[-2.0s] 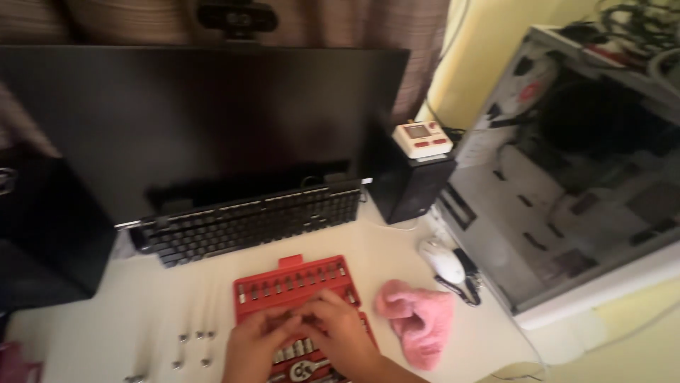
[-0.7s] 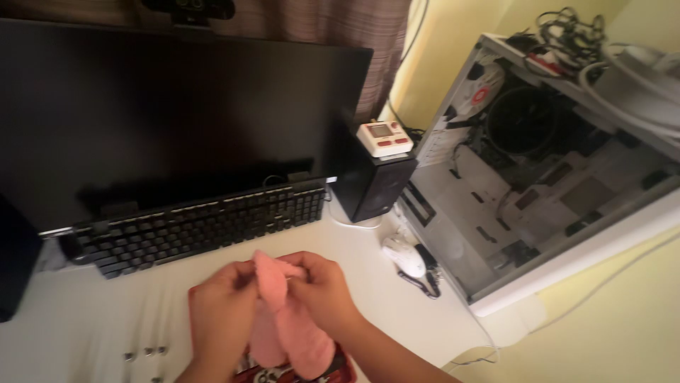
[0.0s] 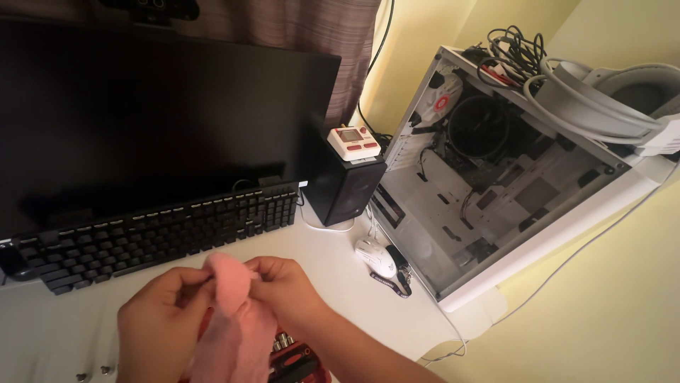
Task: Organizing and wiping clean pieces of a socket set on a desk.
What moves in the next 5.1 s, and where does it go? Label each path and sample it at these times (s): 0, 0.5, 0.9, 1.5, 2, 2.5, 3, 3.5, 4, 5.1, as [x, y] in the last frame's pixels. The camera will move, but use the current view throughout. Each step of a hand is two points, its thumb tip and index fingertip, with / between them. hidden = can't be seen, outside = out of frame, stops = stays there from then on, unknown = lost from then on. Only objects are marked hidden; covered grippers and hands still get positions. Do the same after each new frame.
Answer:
pink cloth: [234, 324] [283, 285] [335, 289] [335, 289] [335, 289] [335, 289] [335, 289] [319, 286] [322, 283] [270, 327]
small metal bit socket: hidden [182, 286] [226, 316] hidden hidden [273, 300] stops
left hand: [210, 283]/[208, 275] [172, 282]/[172, 288] [219, 307]/[216, 299] outside/[208, 354] outside/[195, 382] outside outside/[184, 378] [79, 376]/[73, 362] [111, 315]/[105, 317] [243, 292]/[256, 284]
right hand: [242, 283]/[235, 277] [294, 266]/[284, 250] [257, 318]/[254, 286] [270, 282]/[269, 267] [272, 296]/[269, 286] [273, 304]/[269, 293] [278, 301]/[278, 284] [311, 298]/[314, 270] [342, 265]/[340, 257] [274, 299]/[270, 284]

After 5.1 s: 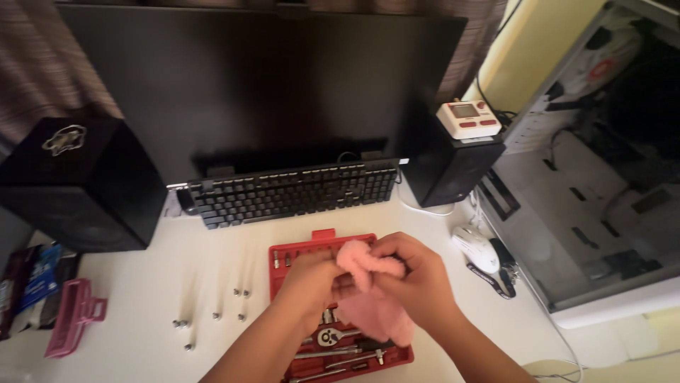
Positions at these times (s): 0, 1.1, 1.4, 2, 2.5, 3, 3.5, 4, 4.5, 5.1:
pink cloth: [374, 298] [388, 266] [392, 280] [446, 275] [438, 259] [438, 259] [438, 259] [438, 259] [438, 259] [345, 269]
small metal bit socket: hidden hidden hidden [341, 269] [364, 277] [362, 275] [359, 272] stops
left hand: [350, 259]/[361, 254] [352, 255]/[355, 243] [356, 253]/[359, 237] [339, 264]/[341, 260] [360, 267]/[363, 268] [363, 270]/[363, 269] [357, 270]/[357, 273] [208, 289]/[209, 282] [239, 289]/[240, 279] [344, 262]/[350, 260]
right hand: [378, 273]/[375, 257] [384, 258]/[377, 243] [393, 246]/[386, 237] [433, 269]/[423, 259] [400, 320]/[398, 286] [396, 316]/[400, 291] [394, 314]/[396, 289] unknown

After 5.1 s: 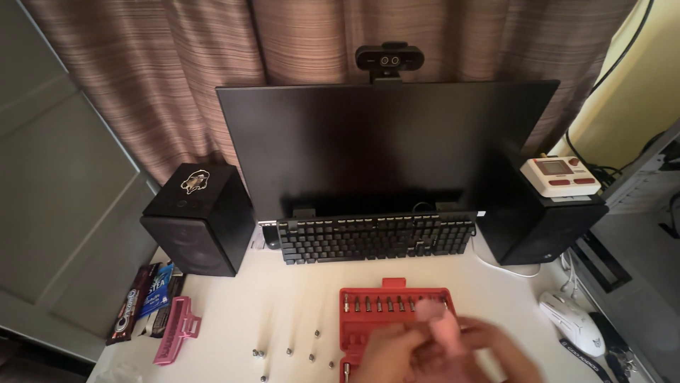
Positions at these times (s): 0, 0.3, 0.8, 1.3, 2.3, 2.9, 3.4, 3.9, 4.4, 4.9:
pink cloth: [441, 338] [437, 353] [415, 365] [423, 375] [439, 364] outside [534, 364] stops
left hand: [425, 324]/[430, 322] [419, 337]/[423, 336] [399, 338]/[407, 337] [405, 328]/[405, 323] [409, 317]/[414, 315] [413, 325]/[416, 316] [411, 335]/[405, 314] outside/[373, 351] outside/[374, 348] [346, 349]/[352, 329]
right hand: [481, 349]/[478, 336] [445, 349]/[443, 339] [428, 362]/[427, 347] [433, 337]/[425, 329] [444, 344]/[442, 329] [500, 381]/[494, 373] [417, 335]/[413, 320] [424, 338]/[423, 325] [422, 343]/[430, 329] [454, 337]/[458, 326]

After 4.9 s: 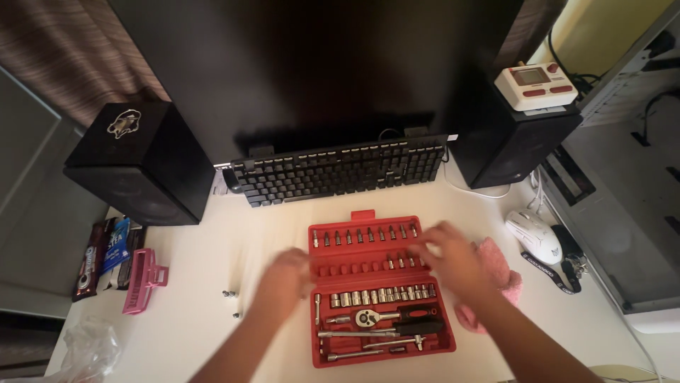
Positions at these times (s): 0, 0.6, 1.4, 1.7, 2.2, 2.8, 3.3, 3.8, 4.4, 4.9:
pink cloth: [493, 279] [480, 291] [419, 293] [414, 289] [416, 307] [494, 289] [488, 306] stops
small metal bit socket: hidden hidden hidden hidden hidden [367, 249] [364, 269] [390, 262] hidden hidden
left hand: [310, 280]/[316, 261] [297, 257]/[293, 258] [392, 253]/[396, 252] [384, 252]/[386, 255] [388, 254]/[387, 249] [359, 250]/[357, 250] [363, 267]/[356, 267] [348, 349]/[335, 285] [335, 371]/[333, 284] [302, 302]/[300, 276]
right hand: [415, 257]/[419, 247] [478, 269]/[485, 259] [421, 267]/[419, 247] [415, 268]/[409, 251] [412, 263]/[406, 250] [475, 250]/[458, 238] [411, 276]/[403, 251] [387, 257]/[385, 242] [379, 269]/[385, 251] [377, 267]/[392, 259]

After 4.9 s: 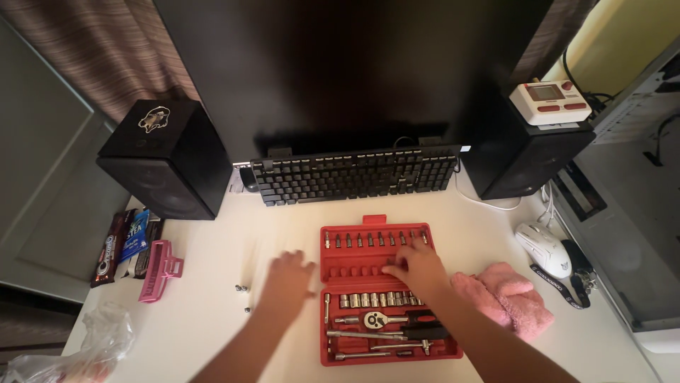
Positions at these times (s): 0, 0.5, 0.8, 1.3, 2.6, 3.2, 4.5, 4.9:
pink cloth: [506, 300] [492, 312] [494, 312] [447, 291] [440, 323] [434, 317] [519, 302] [519, 302]
left hand: [312, 299]/[311, 274] [280, 287]/[285, 288] [289, 286]/[293, 289] [414, 234]/[422, 239] [403, 249]/[408, 242] [396, 244]/[403, 238] [361, 259]/[360, 248] [389, 275]/[381, 253]
right hand: [387, 270]/[402, 262] [474, 277]/[494, 266] [488, 280]/[491, 276] [451, 266]/[451, 243] [432, 258]/[427, 248] [428, 255]/[425, 243] [464, 291]/[459, 265] [397, 288]/[392, 265]

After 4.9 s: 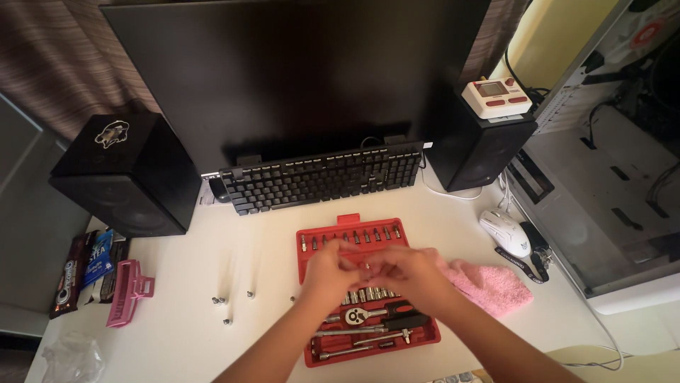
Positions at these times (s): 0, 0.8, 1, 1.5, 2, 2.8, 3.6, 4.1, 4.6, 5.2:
pink cloth: [489, 287] [489, 287] [489, 287] [489, 287] [489, 287] [442, 246] [407, 280] [391, 283] [395, 292] [397, 280]
small metal bit socket: [250, 294] [250, 294] [250, 294] [250, 294] [286, 275] [356, 241] hidden hidden hidden hidden
left hand: [366, 271]/[356, 252] [324, 367]/[307, 288] [320, 371]/[306, 290] [320, 372]/[306, 292] [268, 292]/[260, 266] [350, 247]/[350, 240] [387, 247]/[390, 241] [371, 243]/[380, 229] [376, 250]/[380, 247] [374, 240]/[369, 241]
right hand: [373, 283]/[367, 262] [364, 258]/[362, 247] [357, 263]/[358, 254] [356, 270]/[365, 255] [396, 250]/[403, 243] [457, 238]/[445, 216] [412, 248]/[401, 236] [400, 252]/[394, 241] [408, 242]/[398, 233] [403, 233]/[394, 225]

